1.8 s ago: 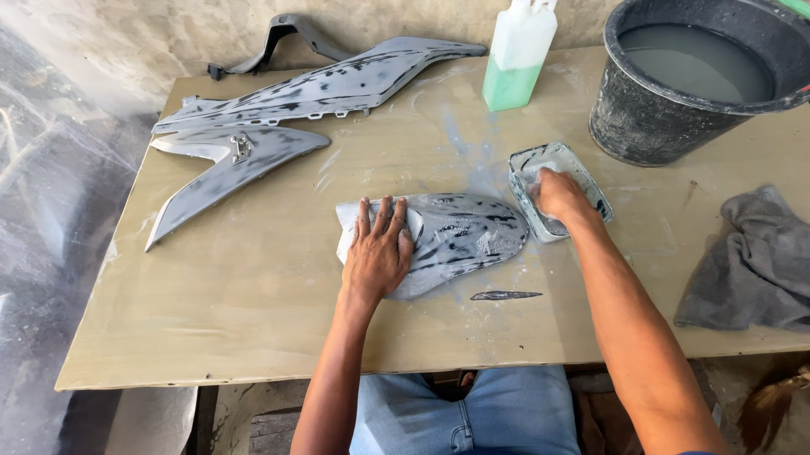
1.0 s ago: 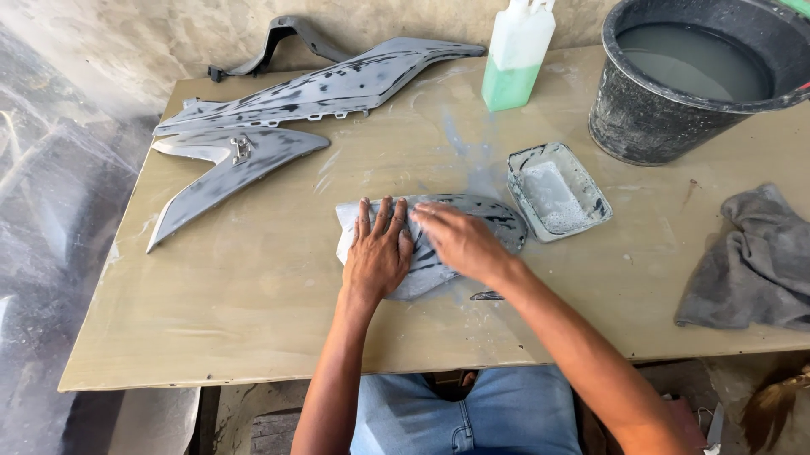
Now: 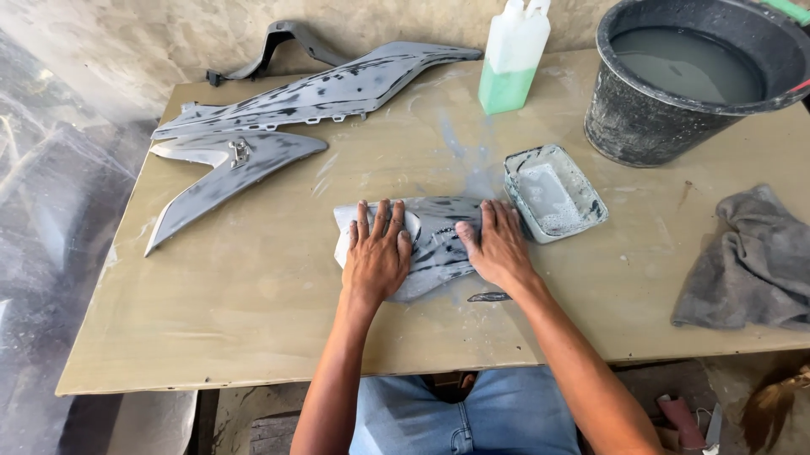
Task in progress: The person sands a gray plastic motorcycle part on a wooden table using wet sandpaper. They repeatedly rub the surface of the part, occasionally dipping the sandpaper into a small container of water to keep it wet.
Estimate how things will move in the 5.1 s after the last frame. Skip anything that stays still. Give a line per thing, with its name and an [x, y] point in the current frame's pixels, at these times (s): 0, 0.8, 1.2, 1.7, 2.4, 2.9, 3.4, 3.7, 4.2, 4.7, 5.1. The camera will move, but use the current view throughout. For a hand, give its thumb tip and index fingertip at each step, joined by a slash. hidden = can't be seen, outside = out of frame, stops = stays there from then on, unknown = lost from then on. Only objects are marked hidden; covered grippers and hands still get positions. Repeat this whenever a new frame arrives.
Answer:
gray plastic motorcycle fender: [430, 244] [427, 244] [427, 243] [428, 242] [417, 235] [415, 233] [418, 239] [417, 245] [414, 243] [411, 239] [418, 236]
left hand: [402, 237]/[400, 204] [403, 237]/[400, 205] [402, 236]/[399, 204] [437, 276]/[403, 206] [395, 276]/[390, 204] [396, 223]/[380, 199] [404, 223]/[397, 200] [395, 212]/[392, 190] [397, 208]/[401, 191] [399, 197]/[406, 183] [403, 196]/[411, 184]
right hand: [460, 225]/[485, 204] [414, 268]/[425, 216] [439, 252]/[456, 213] [473, 241]/[492, 215] [457, 259]/[476, 222] [466, 255]/[475, 217] [467, 257]/[474, 218] [455, 322]/[462, 264] [427, 274]/[434, 221] [423, 281]/[422, 228] [438, 359]/[432, 299]

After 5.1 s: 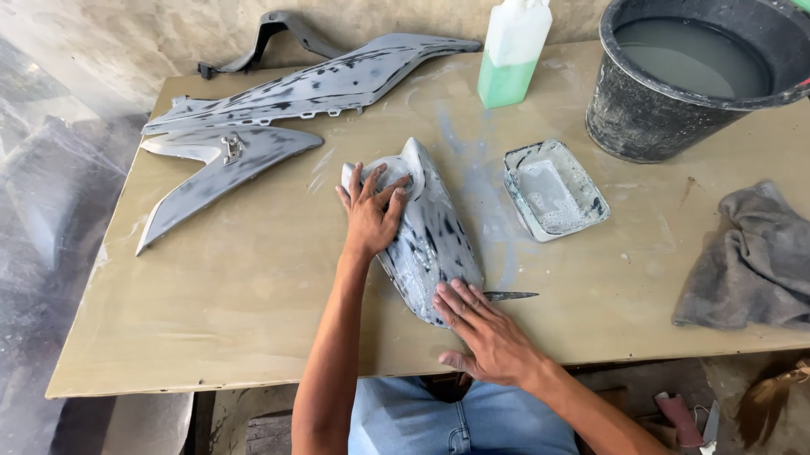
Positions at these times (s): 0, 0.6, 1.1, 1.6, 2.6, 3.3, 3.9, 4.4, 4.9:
right hand: [437, 360]/[432, 299] [432, 317]/[435, 264] [414, 253]/[421, 207] [423, 238]/[417, 198] [418, 297]/[424, 236] [414, 221]/[420, 182] [420, 216]/[424, 177] [430, 218]/[438, 177] [424, 277]/[423, 227]

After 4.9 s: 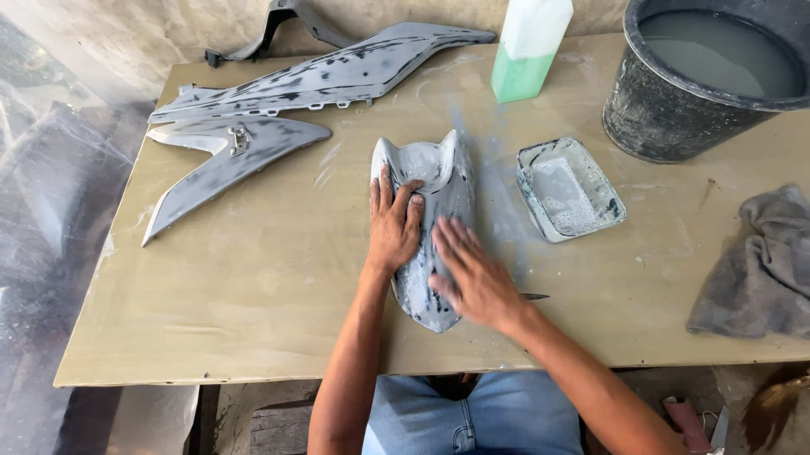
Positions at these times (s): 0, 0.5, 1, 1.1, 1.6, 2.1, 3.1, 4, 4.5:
gray plastic motorcycle fender: [428, 229] [429, 230] [428, 228] [429, 228] [427, 229] [428, 227] [427, 212] stops
left hand: [420, 196]/[425, 179] [422, 196]/[426, 180] [418, 198]/[422, 181] [419, 197]/[422, 181] [421, 195]/[425, 179] [421, 192]/[425, 174] [419, 181]/[424, 163] stops
right hand: [432, 277]/[432, 226] [457, 334]/[442, 282] [434, 335]/[443, 273] [432, 354]/[446, 295] [413, 238]/[429, 194] [423, 338]/[440, 279] [428, 310]/[438, 259] [420, 262]/[433, 216] [428, 336]/[427, 279]

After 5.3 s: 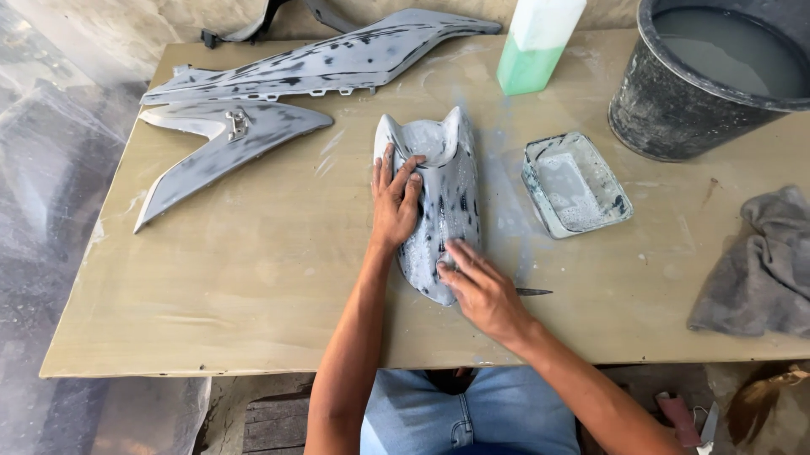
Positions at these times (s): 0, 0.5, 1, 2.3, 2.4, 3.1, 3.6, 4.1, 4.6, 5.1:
small piece of wet sandpaper: hidden [451, 253] [446, 224] [461, 218] [467, 223] [461, 257] hidden hidden hidden hidden
right hand: [450, 280]/[438, 263] [442, 258]/[455, 247] [439, 228]/[461, 212] [445, 242]/[456, 215] [463, 235]/[463, 219] [472, 277]/[458, 264] [436, 269]/[432, 221] [447, 230]/[425, 195] [456, 228]/[433, 198] [461, 245]/[434, 219]

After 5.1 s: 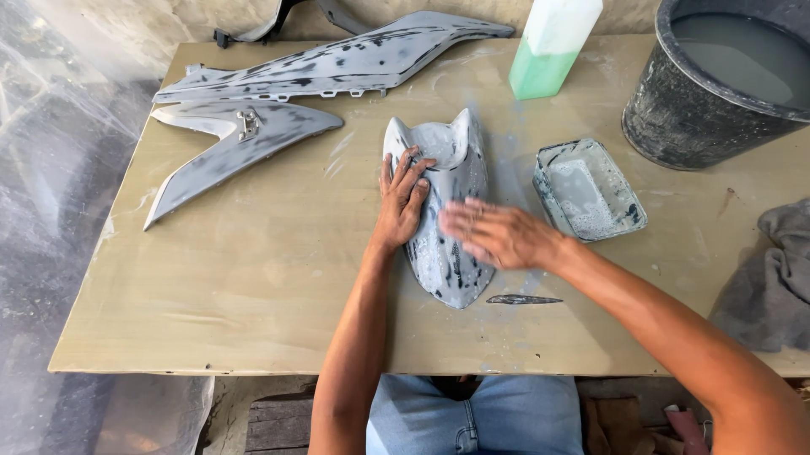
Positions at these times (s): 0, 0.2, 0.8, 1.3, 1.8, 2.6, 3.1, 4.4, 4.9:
small piece of wet sandpaper: hidden [441, 202] [443, 206] [447, 227] [452, 246] [448, 212] [448, 206] [461, 241] [456, 244]
right hand: [469, 249]/[442, 223] [464, 241]/[438, 209] [469, 243]/[440, 214] [466, 236]/[440, 211] [484, 251]/[448, 255] [463, 233]/[440, 223] [462, 226]/[440, 219] [480, 257]/[457, 256] [471, 266]/[453, 262]

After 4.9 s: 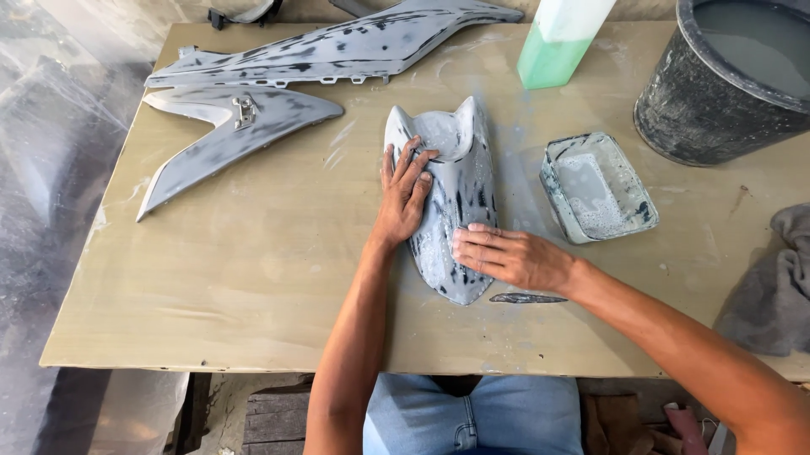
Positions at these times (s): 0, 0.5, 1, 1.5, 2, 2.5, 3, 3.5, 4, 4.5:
small piece of wet sandpaper: [458, 240] [459, 243] [460, 238] [453, 221] hidden hidden hidden hidden hidden hidden
right hand: [474, 262]/[455, 259] [475, 263]/[461, 259] [475, 257]/[459, 252] [477, 250]/[452, 234] [460, 232]/[438, 193] [462, 214]/[449, 165] [459, 334]/[457, 265] [449, 268]/[465, 201] [444, 206]/[459, 154] [454, 337]/[459, 269]

